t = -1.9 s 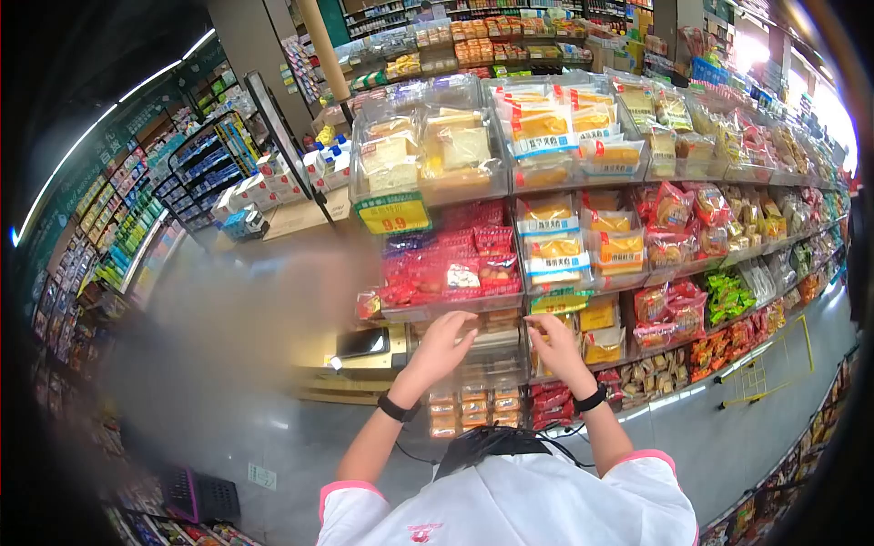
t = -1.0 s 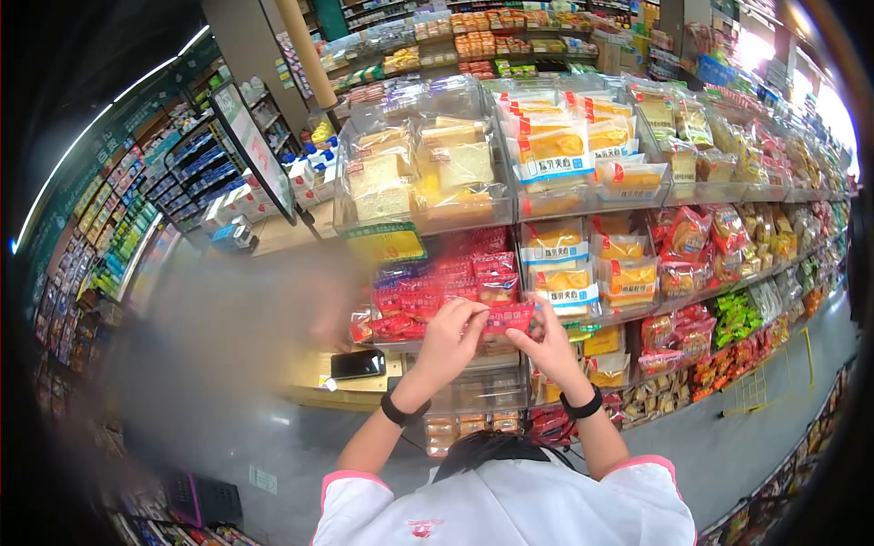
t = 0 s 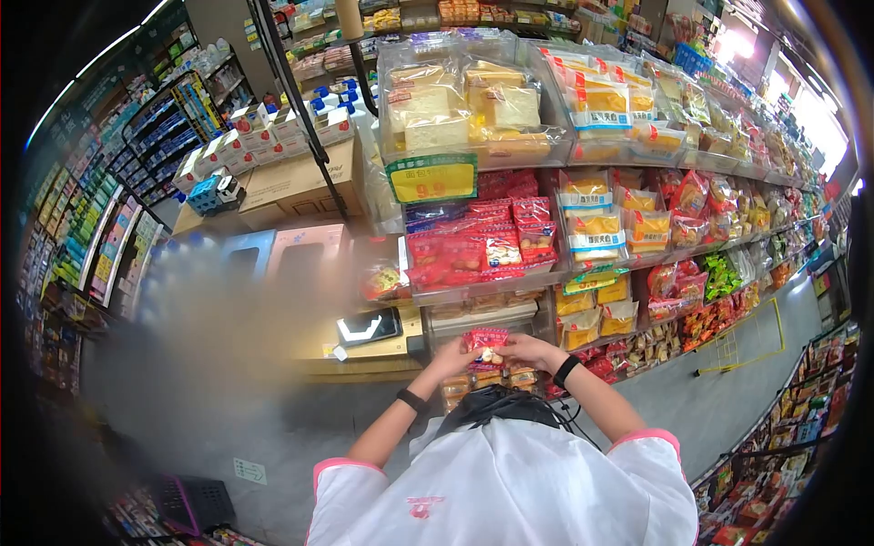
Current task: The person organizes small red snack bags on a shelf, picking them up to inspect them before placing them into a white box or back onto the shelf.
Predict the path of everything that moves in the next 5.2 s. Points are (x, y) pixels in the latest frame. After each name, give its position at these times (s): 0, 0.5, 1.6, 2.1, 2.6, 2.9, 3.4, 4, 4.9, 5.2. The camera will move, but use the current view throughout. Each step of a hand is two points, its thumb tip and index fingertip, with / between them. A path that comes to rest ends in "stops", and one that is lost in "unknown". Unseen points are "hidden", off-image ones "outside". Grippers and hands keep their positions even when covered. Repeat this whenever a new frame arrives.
red snack bag: (464, 259) (464, 259) (455, 250) (446, 298) (475, 344) (480, 339) (490, 340) stops
red snack bag: (538, 246) (538, 246) (539, 248) (548, 288) (517, 338) stops
bunch of red snack bags: (432, 257) (432, 257) (432, 257) (432, 257) (432, 257) (432, 257) (432, 257) (432, 257) (461, 248) (462, 250)
left hand: (480, 351)/(473, 343) (470, 355)/(465, 346) (450, 278)/(450, 271) (411, 294)/(405, 290) (461, 341)/(458, 337) (465, 333)/(470, 323) (426, 287)/(429, 283) (462, 341)/(466, 333) (455, 265)/(442, 231) (451, 264)/(437, 225)
right hand: (494, 350)/(493, 351) (488, 347)/(487, 349) (521, 276)/(519, 270) (569, 267)/(560, 272) (519, 335)/(522, 323) (525, 337)/(530, 326) (540, 306)/(540, 297) (514, 256)/(520, 230) (526, 272)/(530, 248) (524, 265)/(523, 244)

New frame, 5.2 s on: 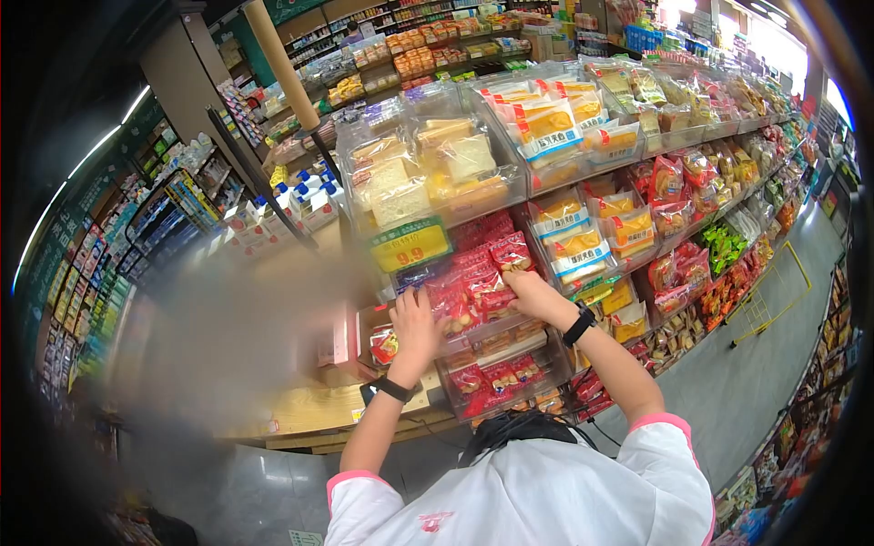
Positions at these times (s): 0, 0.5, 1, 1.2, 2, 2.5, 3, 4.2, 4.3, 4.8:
bunch of red snack bags: (451, 303) (451, 305) (456, 313) (455, 309) (462, 325) (501, 379) (513, 370) (483, 376) stops
bunch of red snack bags: (490, 292) (481, 294) (486, 294) (498, 282) (539, 364) stops
small stack of red snack bags: hidden hidden hidden hidden (490, 300) (490, 300) (490, 300) (488, 299) (487, 298) (473, 302)
left hand: (444, 317)/(422, 286) (449, 331)/(428, 277) (454, 333)/(436, 297) (454, 332)/(434, 292) (463, 341)/(435, 325) (497, 391)/(482, 374) (506, 379)/(504, 360) (485, 305)/(469, 298) (485, 300)/(470, 298) (451, 305)/(463, 300)
right hand: (512, 302)/(506, 283) (489, 311)/(474, 257) (498, 308)/(490, 277) (518, 296)/(516, 267) (534, 366)/(536, 343) (571, 368)/(575, 353) (605, 381)/(612, 369) (506, 276)/(525, 246) (507, 274)/(528, 246) (473, 330)/(480, 297)

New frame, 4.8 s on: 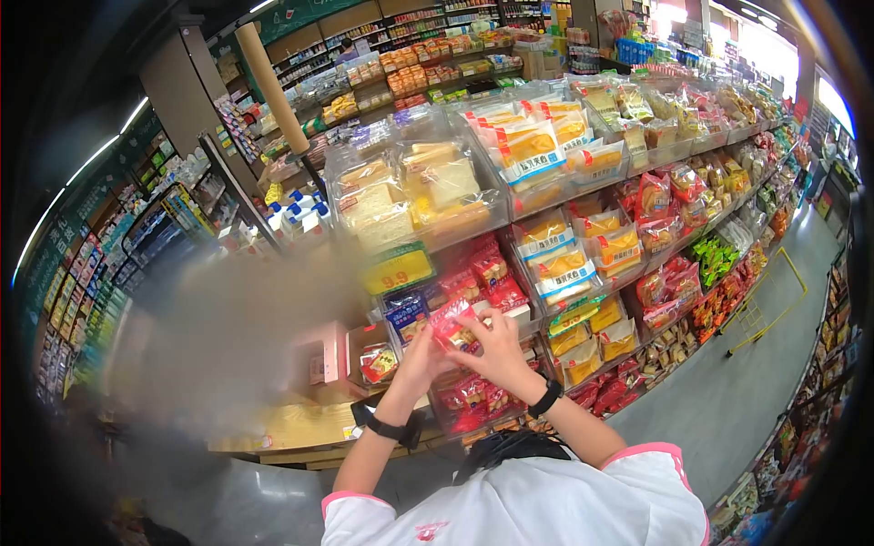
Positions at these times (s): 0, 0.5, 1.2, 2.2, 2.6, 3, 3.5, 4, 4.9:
small stack of red snack bags: (455, 325) (415, 418) (411, 430) (444, 435) (449, 438) (439, 421) (427, 413) (442, 410) (454, 407)
red snack bag: (507, 295) (502, 295) (495, 304) (466, 423) (462, 444) (453, 420) hidden hidden hidden
left hand: (433, 328)/(446, 323) (402, 414)/(408, 404) (401, 422)/(408, 417) (425, 412)/(441, 411) (465, 443)/(447, 416) (448, 425)/(435, 406) (428, 413)/(415, 409) (430, 416)/(427, 410) (442, 415)/(432, 397)
right hand: (455, 352)/(461, 321) (491, 322)/(498, 305) (506, 303)/(511, 299) (453, 398)/(459, 396) (440, 425)/(452, 419) (446, 392)/(451, 399) (524, 353)/(524, 363) (518, 355)/(518, 363) (535, 363)/(534, 367)

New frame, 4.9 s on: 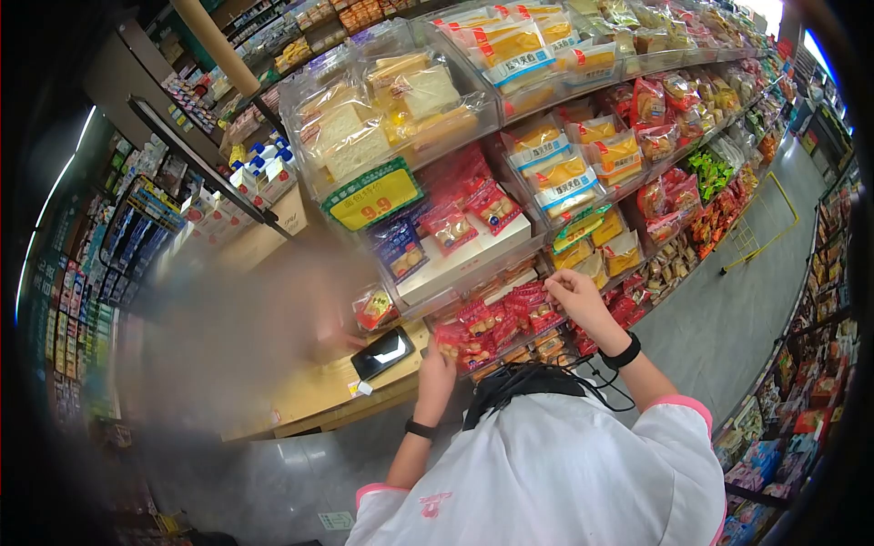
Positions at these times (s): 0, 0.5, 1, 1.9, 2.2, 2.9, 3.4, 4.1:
bunch of red snack bags: (493, 206) (493, 206) (493, 206) (480, 196) (478, 187) (468, 181) (469, 181) (476, 191)
row of red snack bags: (449, 228) (449, 228) (449, 228) (453, 216) (454, 205) (448, 193) (457, 199) (462, 206)
left hand: (450, 355)/(436, 337) (474, 366)/(467, 350) (488, 335)/(491, 329) (456, 238)/(454, 233) (459, 224)/(460, 224) (470, 206)/(419, 180) (467, 202)/(451, 207) (468, 188)/(448, 161)
right hand: (548, 284)/(547, 289) (540, 278)/(540, 284) (509, 233)/(514, 229) (485, 211)/(496, 180) (484, 185)/(487, 171) (479, 191)/(457, 147) (476, 191)/(460, 149) (477, 181)/(459, 151)

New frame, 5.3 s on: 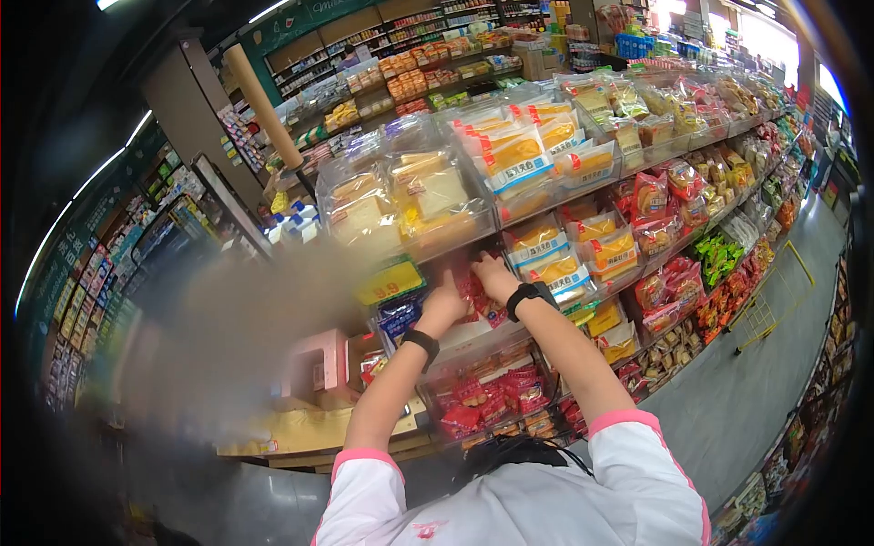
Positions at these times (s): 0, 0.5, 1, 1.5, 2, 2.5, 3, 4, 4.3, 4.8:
bunch of red snack bags: (488, 293) (485, 283) (504, 368) (503, 393) (511, 389) (514, 388) (524, 386) stops
red snack bag: hidden hidden hidden hidden hidden hidden (476, 272) (473, 264) (492, 307) (537, 396)
row of red snack bags: (466, 298) (459, 309) stops
left hand: (471, 306)/(444, 270) (462, 337)/(446, 302) (509, 391)/(507, 338) (501, 415)/(498, 386) (512, 406)/(502, 399) (499, 400)/(483, 390) (525, 408)/(513, 396) (495, 288)/(494, 267) (519, 347)/(514, 324) (538, 423)/(537, 408)
right hand: (486, 281)/(471, 269) (496, 289)/(493, 284) (516, 365)/(511, 358) (514, 393)/(517, 382) (517, 409)/(521, 393) (541, 391)/(542, 386) (557, 394)/(550, 390) (620, 362)/(612, 361) (607, 367)/(595, 340) (556, 396)/(548, 389)

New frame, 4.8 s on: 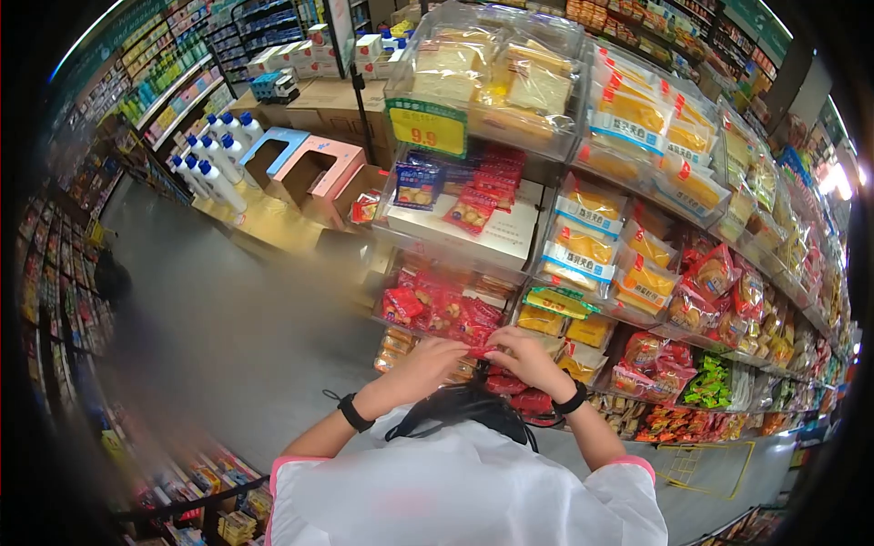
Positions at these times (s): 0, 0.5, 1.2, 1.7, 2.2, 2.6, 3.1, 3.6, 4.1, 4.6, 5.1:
red snack bag: (478, 341) (446, 324) (443, 305) stops
row of red snack bags: (470, 213) (470, 213) (470, 213) (472, 203) (488, 221) (488, 195) (502, 202) (500, 191) stops
blue snack bags: (417, 184) (417, 184) (417, 184) (417, 184) (417, 184) (417, 184) (417, 184) (417, 184) (418, 177) (426, 174) (430, 173)
left hand: (454, 366)/(465, 351) (405, 356)/(410, 344) (400, 304)/(411, 288) (439, 200)/(445, 195) (459, 202)/(463, 200) (480, 183)/(484, 183) (473, 191)/(475, 189) (460, 202)/(455, 202) (404, 184)/(416, 190) (415, 176)/(421, 181) (419, 171)/(431, 175)
right hand: (490, 357)/(490, 344) (449, 320)/(453, 314) (423, 281)/(424, 274) (482, 205)/(475, 204) (484, 218)/(508, 210) (490, 201)/(509, 164) (491, 208)/(530, 195) (488, 203)/(528, 194) (440, 201)/(464, 189) (410, 189)/(436, 165) (432, 185)/(449, 175)

